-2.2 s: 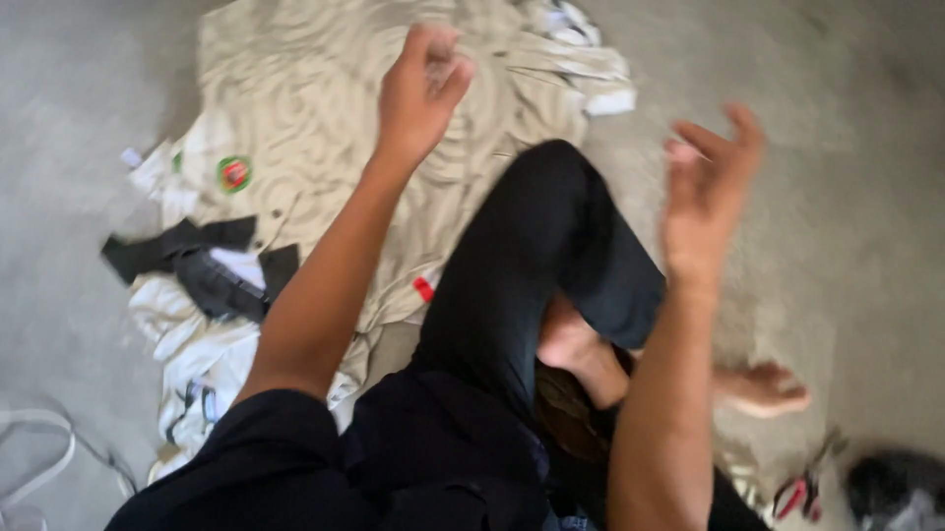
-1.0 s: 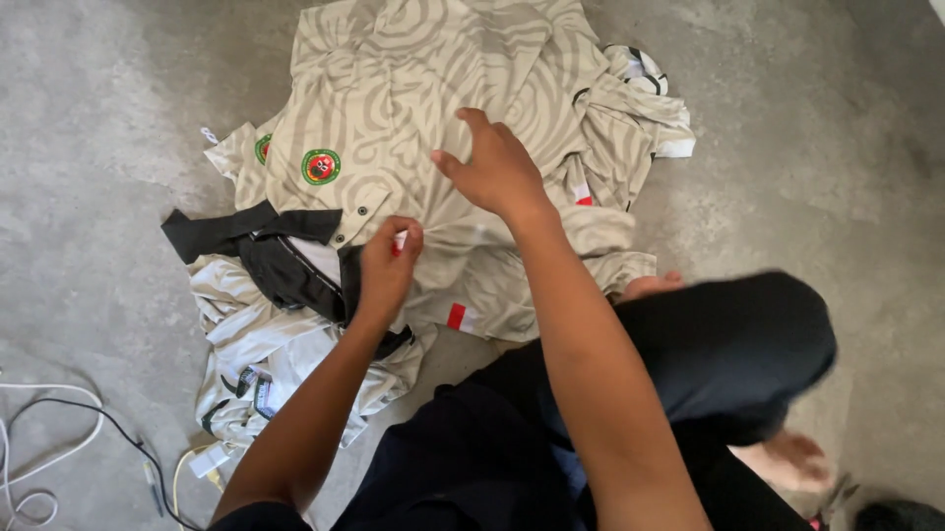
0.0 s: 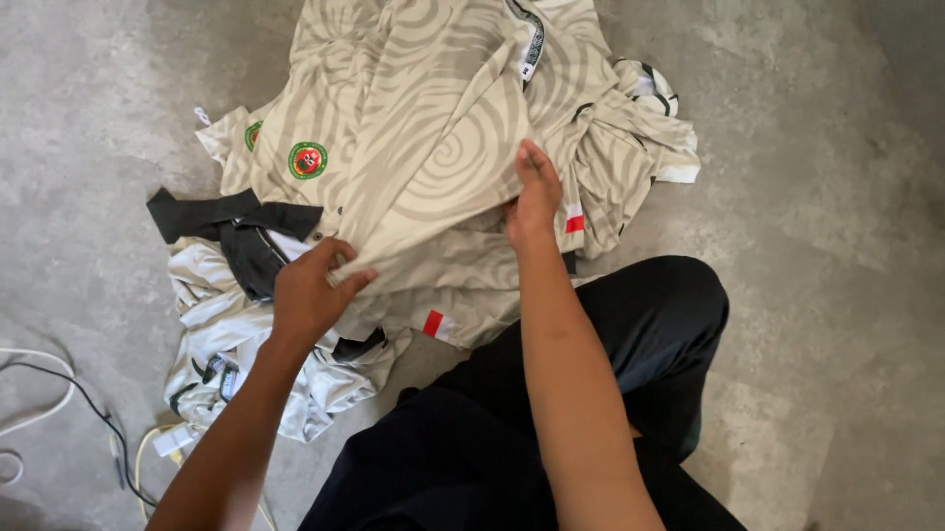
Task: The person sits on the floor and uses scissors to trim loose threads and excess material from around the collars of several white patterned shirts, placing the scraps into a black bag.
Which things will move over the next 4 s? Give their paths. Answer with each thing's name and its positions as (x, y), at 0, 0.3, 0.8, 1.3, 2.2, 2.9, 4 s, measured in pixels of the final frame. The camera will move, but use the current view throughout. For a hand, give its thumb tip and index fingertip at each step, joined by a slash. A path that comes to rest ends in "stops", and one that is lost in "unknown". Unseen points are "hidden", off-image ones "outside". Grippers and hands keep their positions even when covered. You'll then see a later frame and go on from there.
white patterned polo shirt with black collar: (406, 133) (404, 138) (374, 156) (361, 173) (491, 184) (498, 182) (490, 155)
left hand: (370, 276)/(352, 256) (366, 296)/(373, 276) (383, 301)/(379, 283) (403, 287)/(389, 260) (404, 243)/(421, 230) (436, 213)/(423, 172) (545, 101)/(545, 55)
right hand: (522, 149)/(530, 142) (544, 161)/(553, 143) (582, 168)/(569, 140) (613, 209)/(609, 182) (660, 261)/(654, 244) (554, 236)/(560, 185) (532, 256)/(562, 178)

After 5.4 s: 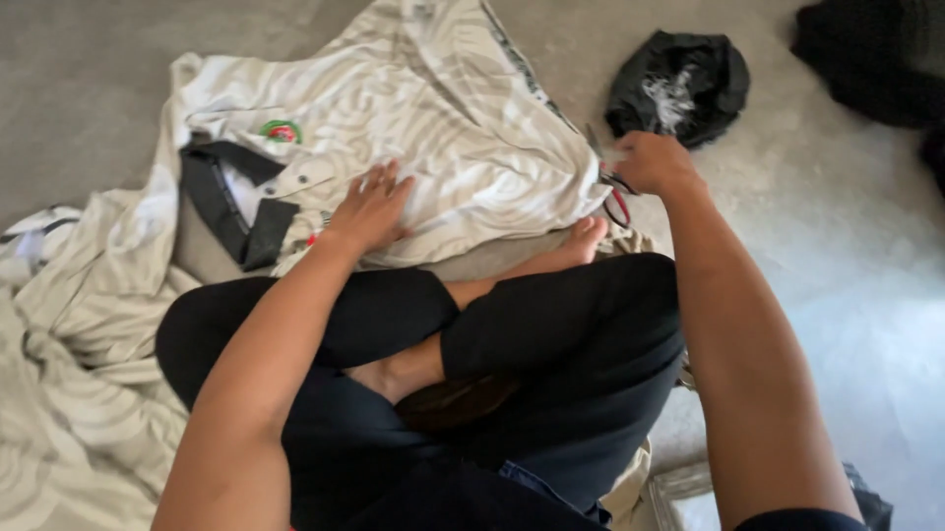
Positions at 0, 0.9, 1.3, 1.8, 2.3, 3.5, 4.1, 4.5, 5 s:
red and black scissors: (607, 174) (613, 187) (628, 194) (568, 159) (411, 210) (402, 211) stops
left hand: (407, 234)/(409, 180) (399, 237)/(398, 186) (306, 169)/(306, 164) (319, 174)/(324, 180) (311, 159)/(311, 165) (339, 170)/(335, 165) (342, 172)/(340, 172) (331, 160)/(331, 163) (328, 170)/(333, 167)
right hand: (619, 161)/(620, 147) (609, 208)/(623, 184) (636, 222)/(638, 200) (552, 185)/(571, 152) (396, 222)/(404, 207) (409, 237)/(407, 216) (409, 234)/(407, 214) (406, 236)/(404, 216) (389, 229)/(393, 219)

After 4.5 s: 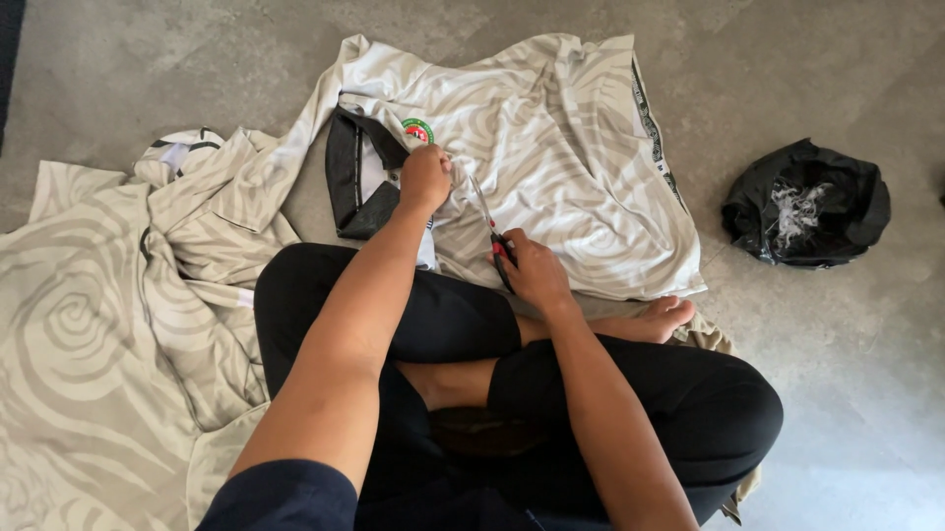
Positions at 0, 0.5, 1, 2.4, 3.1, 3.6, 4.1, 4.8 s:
red and black scissors: (493, 232) (490, 229) (490, 231) (489, 232) (491, 231) (489, 230) (485, 229) (468, 219)
right hand: (499, 259)/(503, 240) (485, 247)/(489, 238) (482, 253)/(492, 242) (482, 254)/(492, 242) (485, 254)/(493, 243) (483, 253)/(492, 243) (475, 248)/(474, 246) (470, 224)/(457, 237)

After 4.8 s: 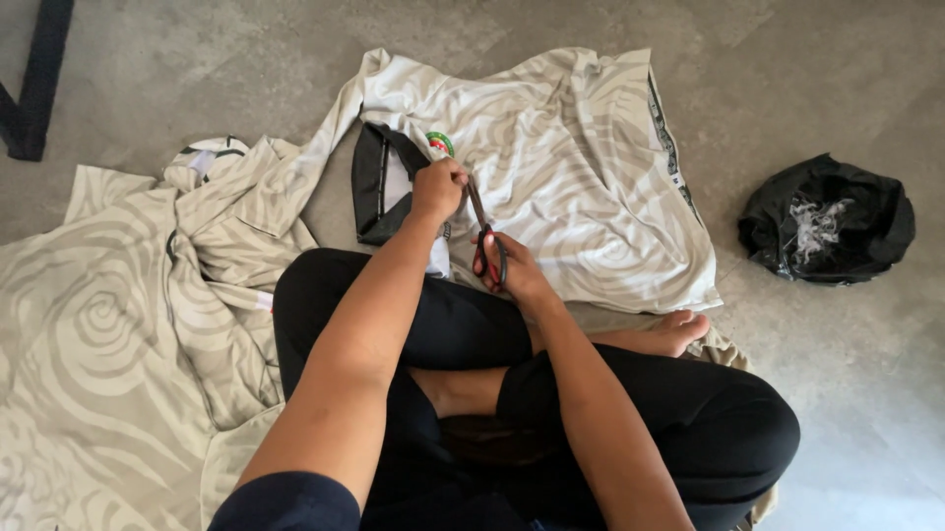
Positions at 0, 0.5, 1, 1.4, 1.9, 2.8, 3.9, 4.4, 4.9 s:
red and black scissors: (484, 227) (489, 225) (487, 229) (488, 229) (489, 232) (519, 235) (693, 236) (860, 222) (944, 238)
left hand: (465, 178)/(463, 179) (465, 182)/(468, 182) (457, 180)/(459, 186) (458, 182)/(459, 185) (459, 184)/(460, 188) (459, 162)/(461, 157) (560, 185)/(562, 181) (808, 223)/(808, 216) (849, 217)/(909, 195)
right hand: (486, 232)/(473, 245) (493, 229)/(479, 241) (485, 236)/(482, 244) (482, 238)/(481, 246) (482, 244)/(484, 247) (509, 242)/(508, 243) (685, 237)/(685, 228) (815, 230)/(848, 220) (925, 245)/(915, 227)

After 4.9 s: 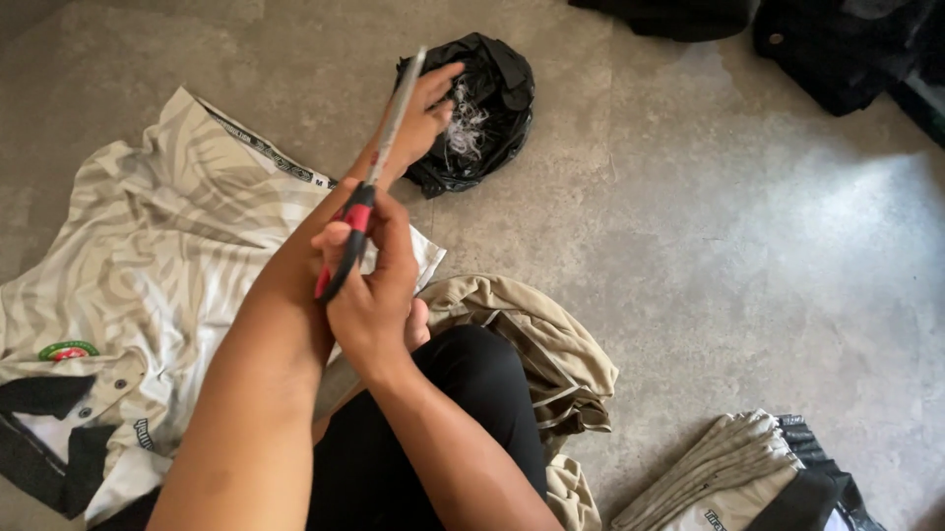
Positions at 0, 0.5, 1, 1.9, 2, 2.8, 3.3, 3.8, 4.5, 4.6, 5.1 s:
white patterned polo shirt with black collar: (170, 280) (170, 280) (170, 280) (170, 280) (170, 280) (170, 280) (170, 280) (156, 309) (178, 298) stops
red and black scissors: (369, 184) (359, 193) (400, 190) (255, 219) (206, 247) (255, 357) (245, 343) (233, 337) (213, 380) (210, 383) (230, 367)
left hand: (445, 118)/(461, 66) (440, 114)/(440, 113) (462, 92)/(475, 90) (324, 218)/(341, 199) (222, 286)/(252, 233) (204, 400)/(138, 365) (145, 379)/(75, 366) (40, 458)/(30, 447) (82, 416)/(74, 422) (73, 415)/(70, 426) (65, 423)/(61, 434)
right hand: (339, 219)/(350, 186) (331, 230)/(337, 196) (379, 223)/(369, 191) (236, 262)/(254, 218) (203, 293)/(223, 242) (255, 406)/(272, 329) (243, 398)/(271, 321) (231, 395)/(264, 319) (219, 444)/(236, 360) (218, 448)/(233, 362) (241, 426)/(252, 347)

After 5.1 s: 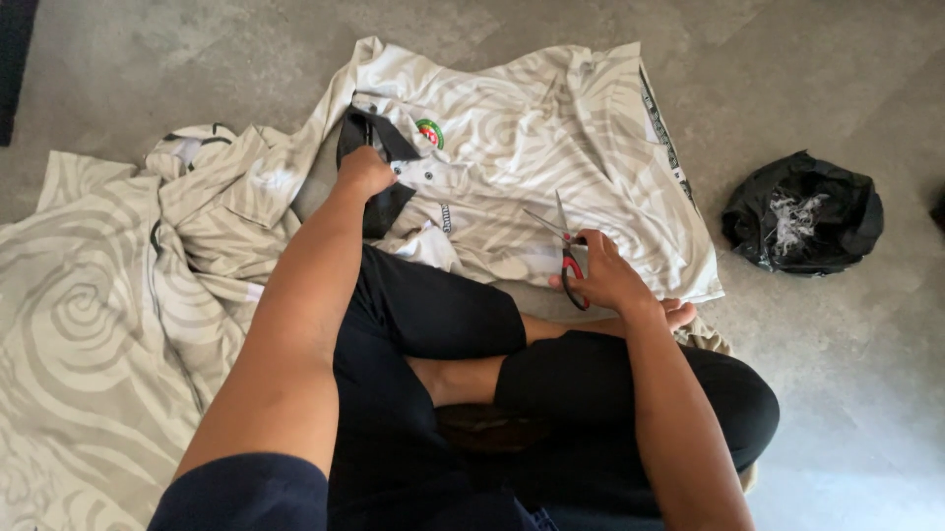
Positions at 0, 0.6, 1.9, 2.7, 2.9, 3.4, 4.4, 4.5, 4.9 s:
red and black scissors: (567, 242) (564, 243) (561, 249) (562, 248) (562, 251) (616, 244) (877, 241) (884, 239) (756, 227)
left hand: (394, 178)/(382, 182) (431, 186)/(425, 174) (433, 189)/(430, 179) (426, 154)/(429, 154) (429, 151)/(433, 152) (457, 182)/(449, 190) (812, 220)/(838, 228) (821, 219)/(855, 215) (708, 248)/(739, 214)
right hand: (547, 284)/(580, 242) (541, 287)/(573, 241) (545, 289)/(573, 248) (546, 290)/(575, 248) (545, 291)/(576, 250) (587, 267)/(621, 248) (855, 241)/(875, 232) (852, 243)/(873, 232) (723, 226)/(761, 215)

